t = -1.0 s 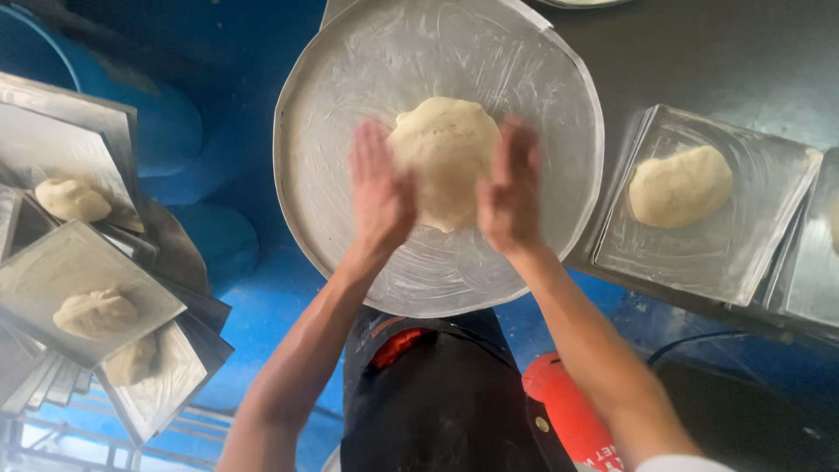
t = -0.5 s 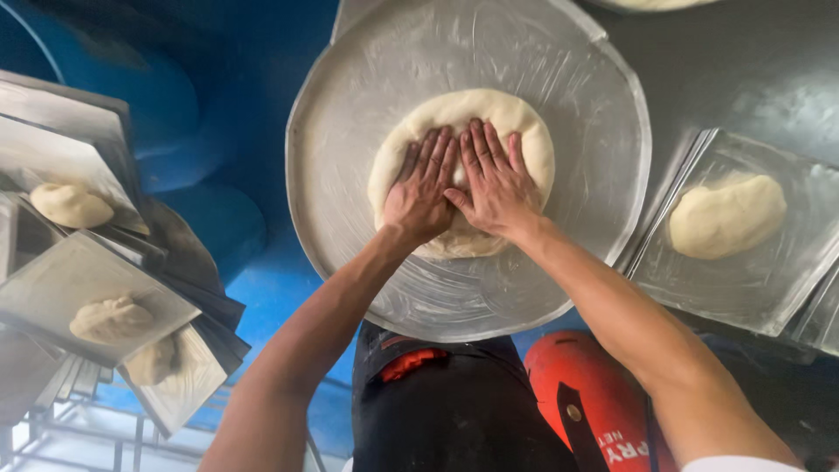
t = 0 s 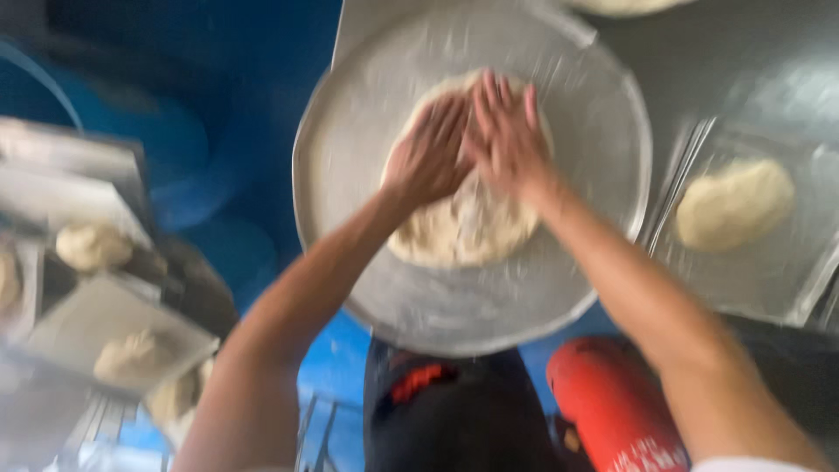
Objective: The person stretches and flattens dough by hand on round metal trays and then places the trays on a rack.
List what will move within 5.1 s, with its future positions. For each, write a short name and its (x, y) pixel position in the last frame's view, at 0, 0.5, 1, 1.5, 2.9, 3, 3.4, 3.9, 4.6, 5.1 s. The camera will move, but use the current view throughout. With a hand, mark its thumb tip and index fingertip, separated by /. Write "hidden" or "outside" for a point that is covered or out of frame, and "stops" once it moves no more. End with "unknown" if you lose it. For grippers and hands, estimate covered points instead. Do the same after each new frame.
large pale dough piece: (467, 170) (467, 186) (467, 161) (472, 162) (465, 154) (474, 139) (496, 179) (502, 161) (504, 193) (508, 195)
left hand: (472, 156)/(465, 104) (466, 205)/(465, 160) (460, 214)/(450, 168) (437, 199)/(416, 153) (475, 112)/(470, 63) (467, 128)/(466, 72) (448, 161)/(441, 108) (468, 185)/(450, 135) (437, 268)/(432, 223) (439, 312)/(451, 273)
right hand: (468, 132)/(482, 82) (453, 171)/(472, 126) (462, 187)/(479, 140) (477, 221)/(499, 180) (474, 102)/(488, 53) (493, 118)/(511, 63) (522, 155)/(548, 106) (494, 175)/(514, 132) (462, 293)/(473, 255) (448, 306)/(456, 270)

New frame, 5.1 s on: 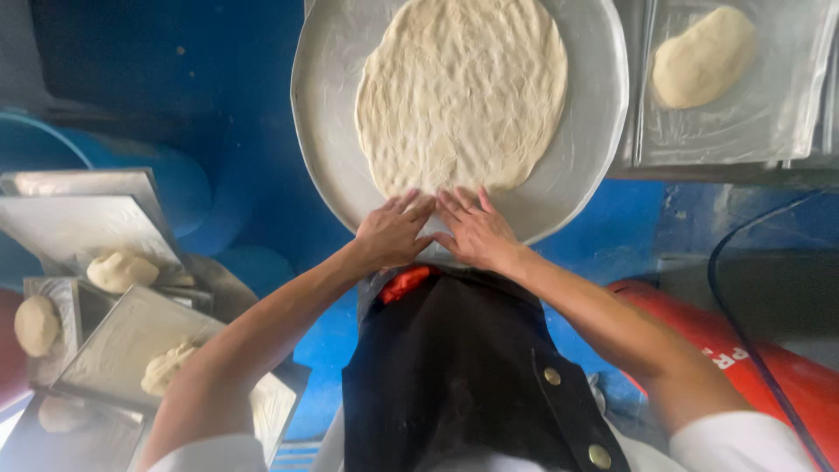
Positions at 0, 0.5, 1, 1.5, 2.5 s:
large pale dough piece: (460, 97) (466, 88) (467, 56) (459, 70) (475, 41)
left hand: (431, 233)/(434, 195) (417, 106)/(403, 68) (441, 75)/(423, 36) (438, 24)/outside (408, 43)/outside
right hand: (439, 227)/(438, 192) (493, 138)/(507, 99) (449, 87)/(458, 45) (435, 17)/outside (534, 63)/(553, 20)

